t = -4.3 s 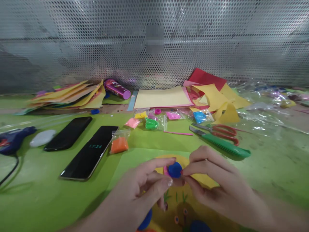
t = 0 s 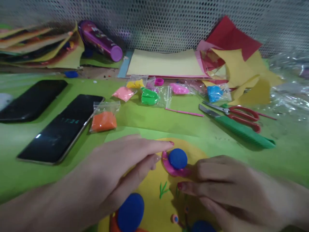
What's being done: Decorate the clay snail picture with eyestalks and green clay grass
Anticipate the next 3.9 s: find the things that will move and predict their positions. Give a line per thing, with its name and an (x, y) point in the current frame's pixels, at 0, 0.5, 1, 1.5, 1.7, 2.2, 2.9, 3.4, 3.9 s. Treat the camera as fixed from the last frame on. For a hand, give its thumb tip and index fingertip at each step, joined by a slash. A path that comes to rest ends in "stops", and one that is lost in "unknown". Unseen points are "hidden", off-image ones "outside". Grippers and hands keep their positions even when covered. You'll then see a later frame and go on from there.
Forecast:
thin green clay grass blade: (178, 190) (183, 163) stops
left hand: (153, 158)/(174, 148) (167, 150)/(156, 155) (210, 224)/(183, 216) (206, 227)/(193, 220) (197, 210)/(183, 204) (198, 217)/(178, 198) (156, 134)/(152, 138) (151, 148)/(152, 146) (157, 148)/(152, 147)
right hand: (201, 189)/(182, 193) (209, 142)/(208, 140) unknown

